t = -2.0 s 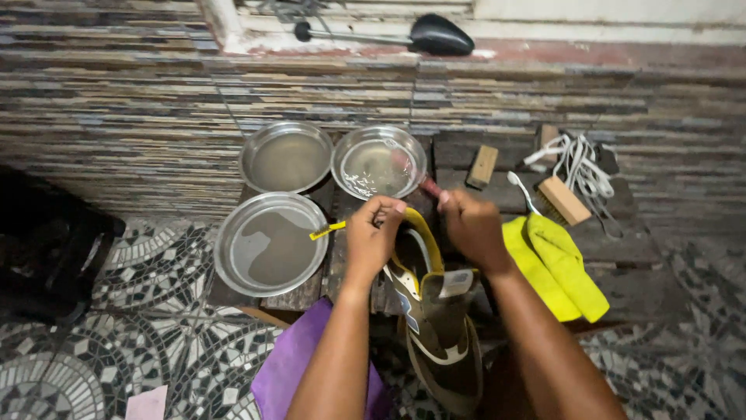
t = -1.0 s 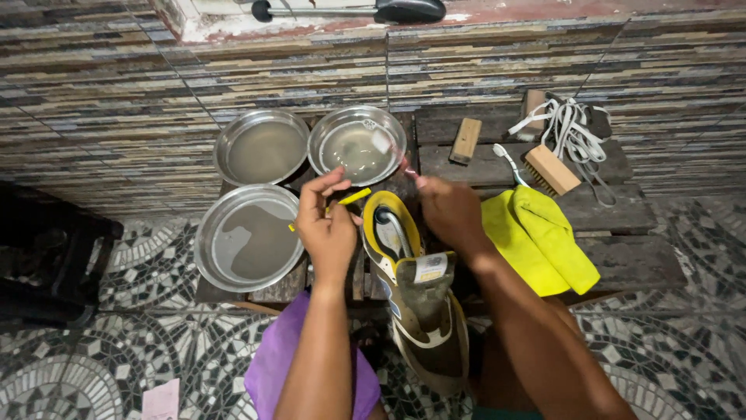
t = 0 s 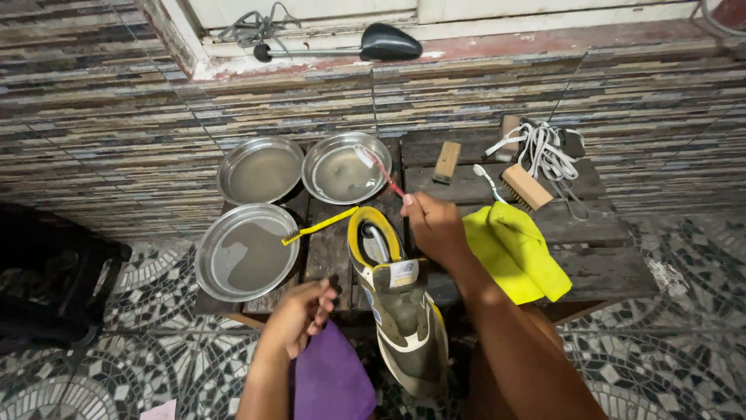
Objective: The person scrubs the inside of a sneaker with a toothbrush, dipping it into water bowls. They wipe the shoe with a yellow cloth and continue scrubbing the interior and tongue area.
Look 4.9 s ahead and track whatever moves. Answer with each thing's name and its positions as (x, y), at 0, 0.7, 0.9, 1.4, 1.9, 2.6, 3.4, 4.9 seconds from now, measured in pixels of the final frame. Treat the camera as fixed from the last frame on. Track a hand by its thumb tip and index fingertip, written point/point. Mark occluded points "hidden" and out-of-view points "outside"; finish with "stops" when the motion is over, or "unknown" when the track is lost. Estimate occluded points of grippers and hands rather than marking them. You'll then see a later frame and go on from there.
red toothbrush: (396, 189) (392, 196) (399, 180) (395, 191) (426, 189) (462, 237) (455, 229) (467, 227)
left hand: (327, 283)/(333, 294) (328, 276)/(334, 297) (323, 276)/(328, 295) (332, 279)/(332, 279) (379, 284)/(388, 279) (375, 274)/(375, 298) (392, 313)/(401, 269) (414, 305)/(405, 273)
right hand: (411, 199)/(406, 215) (401, 200)/(405, 219) (414, 194)/(405, 210) (409, 201)/(408, 216) (453, 197)/(452, 186) (451, 239)/(471, 218) (452, 229)/(461, 216) (460, 221)/(483, 210)

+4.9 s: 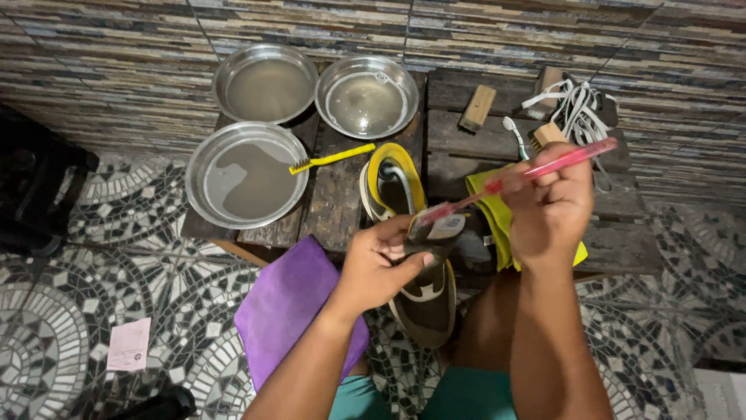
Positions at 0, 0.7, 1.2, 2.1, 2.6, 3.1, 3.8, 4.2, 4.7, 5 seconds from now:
red toothbrush: (516, 180) (488, 197) (501, 187) (485, 188) (489, 186) (497, 179) (480, 190) (478, 192) (490, 199) (496, 203)
left hand: (440, 255)/(434, 221) (438, 256)/(433, 222) (438, 254)/(433, 224) (442, 254)/(439, 234) (438, 237)/(431, 222) (428, 238)/(429, 224) (429, 233)/(432, 219) (427, 235)/(429, 223) (425, 240)/(426, 228) (427, 243)/(427, 230)
right hand: (510, 172)/(540, 162) (477, 193)/(478, 203) (485, 181)/(513, 171) (479, 181)/(504, 167) (487, 179)/(510, 163) (508, 168)/(525, 161) (485, 180)/(499, 169) (479, 181)/(498, 169) (480, 195)/(505, 178) (472, 196)/(502, 188)

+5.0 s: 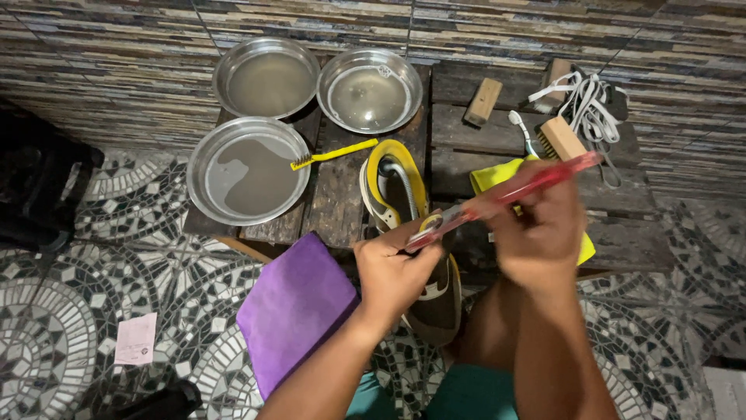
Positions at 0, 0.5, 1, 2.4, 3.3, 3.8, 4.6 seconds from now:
red toothbrush: (501, 199) (486, 206) (510, 190) (485, 190) (486, 195) (475, 203) (479, 198)
right hand: (476, 193)/(507, 185) (456, 206)/(481, 195) (492, 181)/(523, 171) (475, 176)/(479, 192) (469, 189)/(482, 194) (455, 200)/(480, 193) (459, 197)/(484, 186)

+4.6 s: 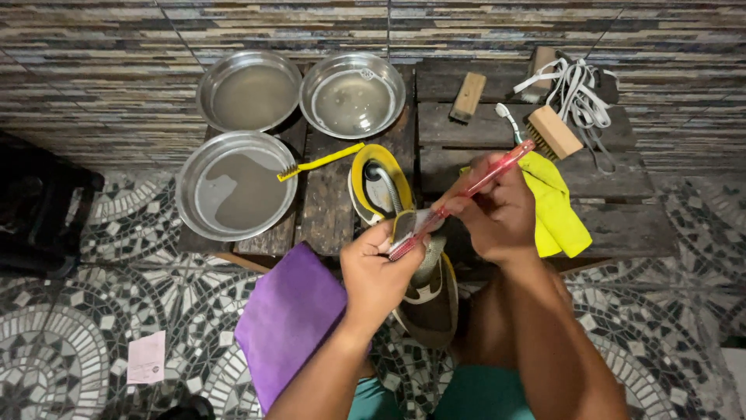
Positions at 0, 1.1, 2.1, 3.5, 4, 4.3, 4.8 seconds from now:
red toothbrush: (463, 197) (529, 173) (489, 182) (491, 179) (495, 173) stops
left hand: (422, 242)/(418, 224) (424, 242)/(403, 222) (442, 235)/(421, 216) (437, 237)/(424, 221) (433, 236)/(421, 220) (434, 235)/(417, 231) (437, 237)/(421, 227)
right hand: (442, 198)/(466, 185) (531, 157)/(555, 151) (472, 172)/(480, 178) (489, 168)/(499, 162) (501, 157)/(508, 146) (494, 164)/(505, 157) (501, 163)/(514, 154)

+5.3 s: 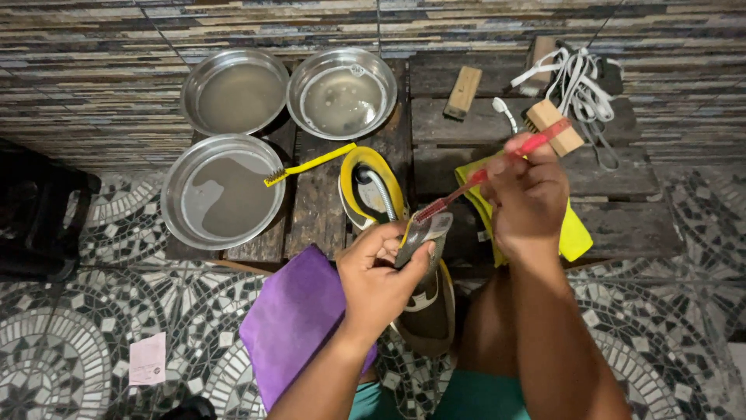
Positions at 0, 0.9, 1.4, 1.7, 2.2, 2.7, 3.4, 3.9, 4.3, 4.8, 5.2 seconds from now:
red toothbrush: (490, 170) (495, 170) (465, 180) (463, 180) (475, 178) (467, 190) (487, 171) (472, 192) (480, 189) (496, 173) (467, 194)
right hand: (497, 160)/(508, 149) (498, 161)/(514, 149) (470, 164)/(475, 165) (470, 163)/(473, 158) (478, 163)/(481, 163) (454, 186)/(472, 172) (494, 161)/(505, 151) (462, 184)/(477, 180) (468, 182)/(483, 183) (495, 163)/(514, 159) (455, 190)/(473, 184)

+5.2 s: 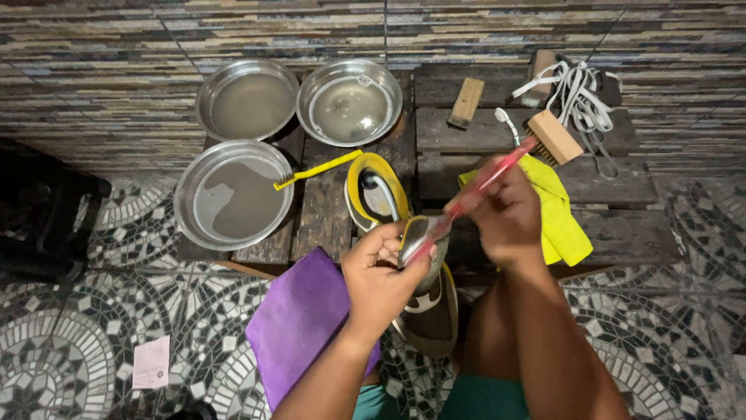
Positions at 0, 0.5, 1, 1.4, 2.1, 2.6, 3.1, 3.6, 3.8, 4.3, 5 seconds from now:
red toothbrush: (471, 198) (487, 181) (489, 177) (463, 189) (471, 189) (466, 192) (491, 186) (491, 194) (472, 205) (473, 206) (512, 206)
left hand: (430, 248)/(413, 227) (430, 249)/(411, 232) (436, 247)/(418, 232) (431, 249)/(408, 239) (430, 249)/(410, 238) (429, 246)/(412, 231) (434, 246)/(413, 233) (433, 242)/(418, 229) (435, 243)/(416, 229) (432, 249)/(416, 224) (390, 239)/(403, 230)
right hand: (459, 194)/(477, 189) (481, 178)/(496, 170) (495, 163)/(506, 156) (470, 176)/(483, 170) (476, 176)/(491, 174) (472, 175)/(478, 177) (496, 175)/(514, 170) (480, 184)/(482, 200) (450, 202)/(468, 203) (457, 196)/(473, 204) (519, 195)/(537, 196)

